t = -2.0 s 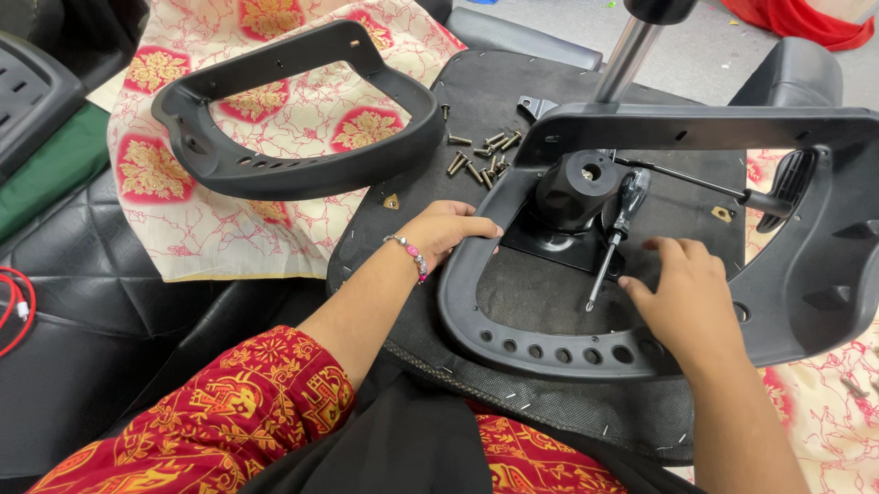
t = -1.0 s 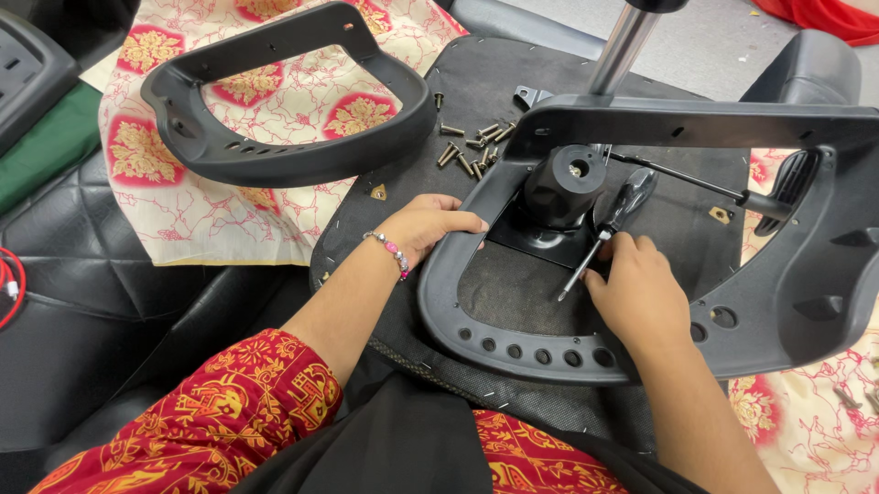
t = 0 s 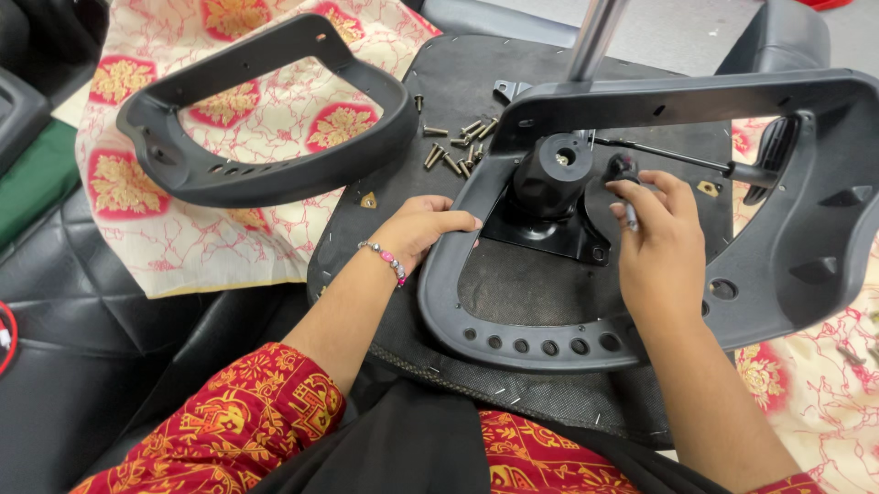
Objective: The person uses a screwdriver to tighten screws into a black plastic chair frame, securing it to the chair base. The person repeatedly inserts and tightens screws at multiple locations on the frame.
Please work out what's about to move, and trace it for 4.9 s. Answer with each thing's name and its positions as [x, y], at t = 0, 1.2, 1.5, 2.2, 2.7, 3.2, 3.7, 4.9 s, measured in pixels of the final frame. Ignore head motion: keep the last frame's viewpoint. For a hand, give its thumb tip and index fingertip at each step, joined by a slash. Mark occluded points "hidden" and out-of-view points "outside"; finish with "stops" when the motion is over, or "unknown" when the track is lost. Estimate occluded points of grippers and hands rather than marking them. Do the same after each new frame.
black-handled screwdriver: [625, 185] [619, 228] [603, 245] [729, 283] [751, 253] [580, 110] [557, 123] [552, 125]
black plastic armrest frame: [753, 261] [766, 264] [762, 260] [761, 247] [760, 284] [745, 260] [743, 259] [749, 265]
right hand: [620, 204]/[616, 186] [683, 190]/[686, 149] [639, 218]/[670, 155] [644, 202]/[629, 194] [584, 226]/[566, 231] [480, 169]/[485, 174] [478, 185]/[481, 190] [478, 188]/[483, 189]

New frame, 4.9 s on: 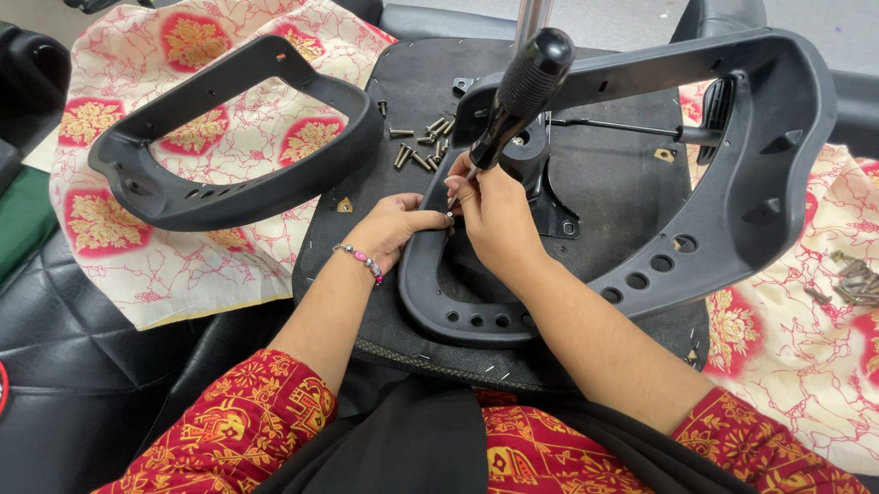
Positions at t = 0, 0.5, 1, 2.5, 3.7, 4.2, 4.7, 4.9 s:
black-handled screwdriver: [511, 110] [504, 105] [514, 104] [493, 106] [533, 121] [506, 100] [494, 105] [496, 96]
right hand: [451, 177]/[456, 178] [449, 179]/[450, 178] [458, 169]/[456, 173] [445, 178]/[455, 184] [459, 174]/[463, 161] [454, 178]/[461, 166] stops

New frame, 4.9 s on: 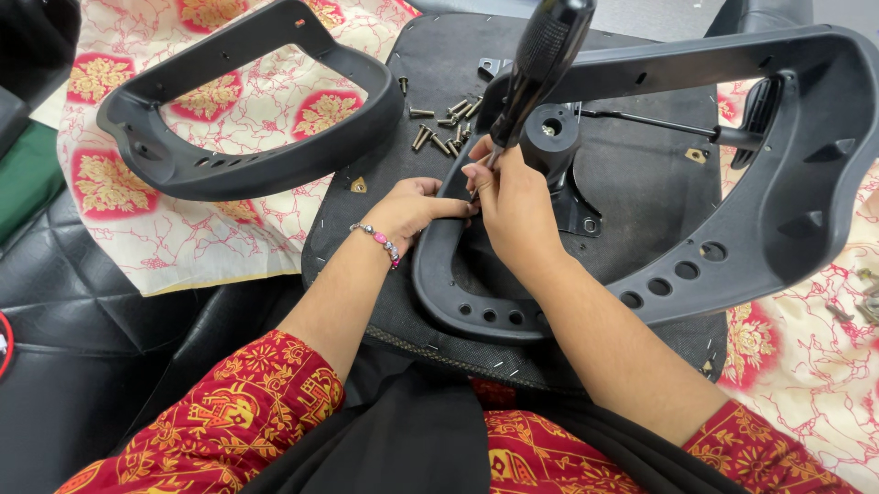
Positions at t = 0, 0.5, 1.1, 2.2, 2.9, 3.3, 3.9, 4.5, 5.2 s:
black-handled screwdriver: [530, 80] [529, 75] [573, 86] [555, 108] [546, 97] [532, 94] [544, 89] [525, 94] [573, 102]
right hand: [471, 165]/[478, 154] [465, 166]/[475, 172] [483, 172]/[495, 139] [481, 173]/[491, 143] [483, 176]/[486, 141] [476, 178]/[479, 141] [470, 171]/[483, 156] [471, 177]/[475, 168] [489, 174]/[493, 163]

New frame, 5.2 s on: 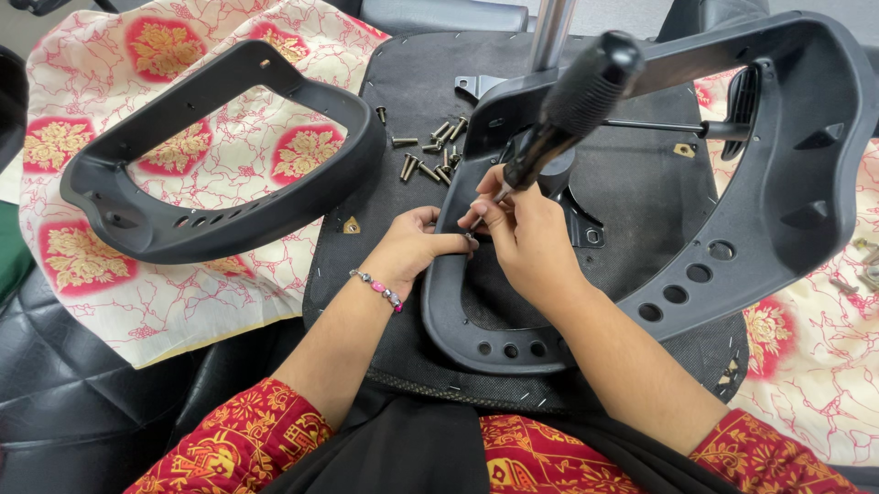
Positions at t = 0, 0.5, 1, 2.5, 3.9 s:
black-handled screwdriver: [560, 121] [530, 119] [523, 112] [564, 112] [508, 138]
right hand: [483, 201]/[486, 190] [472, 205]/[474, 185] [468, 203]/[470, 187] [486, 202]/[490, 200] [470, 214]/[477, 208]

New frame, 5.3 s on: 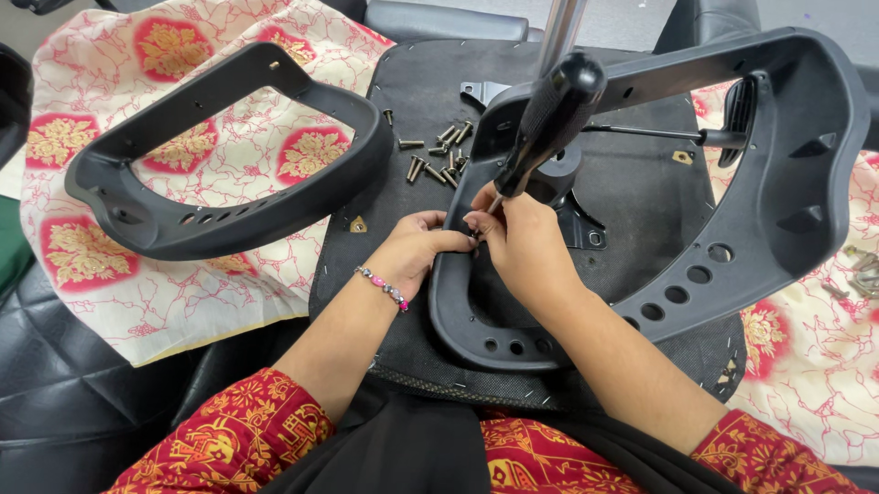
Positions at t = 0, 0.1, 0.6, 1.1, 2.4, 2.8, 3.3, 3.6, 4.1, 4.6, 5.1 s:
black-handled screwdriver: [541, 130] [527, 137] [517, 125] [543, 120] [503, 121] [495, 141] [458, 142] [465, 131] [474, 113] [478, 128] [459, 138]
right hand: [471, 214]/[482, 211] [467, 218]/[480, 215] [455, 214]/[484, 217] [475, 191]/[480, 171] [462, 211]/[482, 177] [479, 200]/[460, 184] [467, 212]/[480, 221] [464, 205]/[480, 210] [454, 205]/[474, 196] [471, 216]/[475, 206] [454, 218]/[481, 206]

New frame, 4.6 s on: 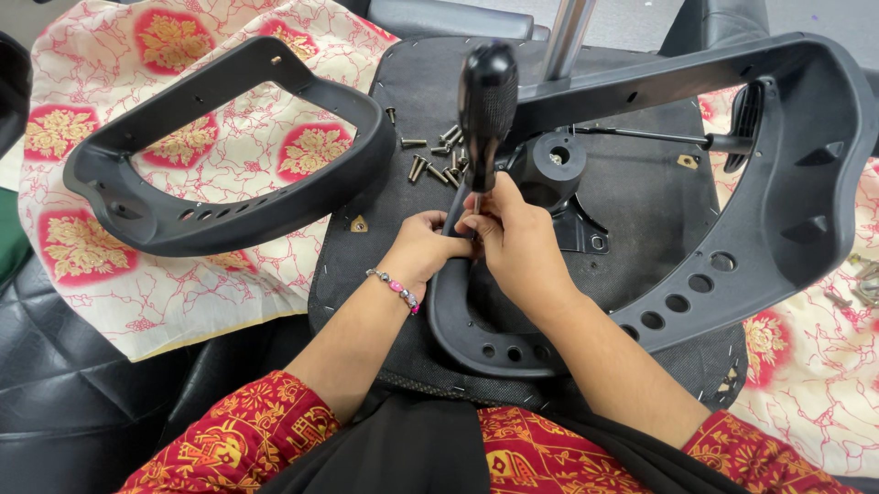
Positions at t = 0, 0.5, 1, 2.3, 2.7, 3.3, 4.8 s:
black-handled screwdriver: [485, 126] [465, 135] [525, 120] [474, 142] [532, 115] [606, 178] [543, 166]
left hand: [477, 249]/[471, 228] [479, 245]/[468, 229] [482, 246]/[471, 230] [482, 245]/[470, 228] [484, 243]/[471, 224] [478, 242]/[475, 233] [486, 257]/[450, 222]
right hand: [475, 214]/[479, 204] [458, 215]/[485, 204] [467, 211]/[482, 182] [467, 216]/[486, 208] [474, 209]/[494, 179] [515, 199]/[555, 158] [495, 218]/[522, 175]

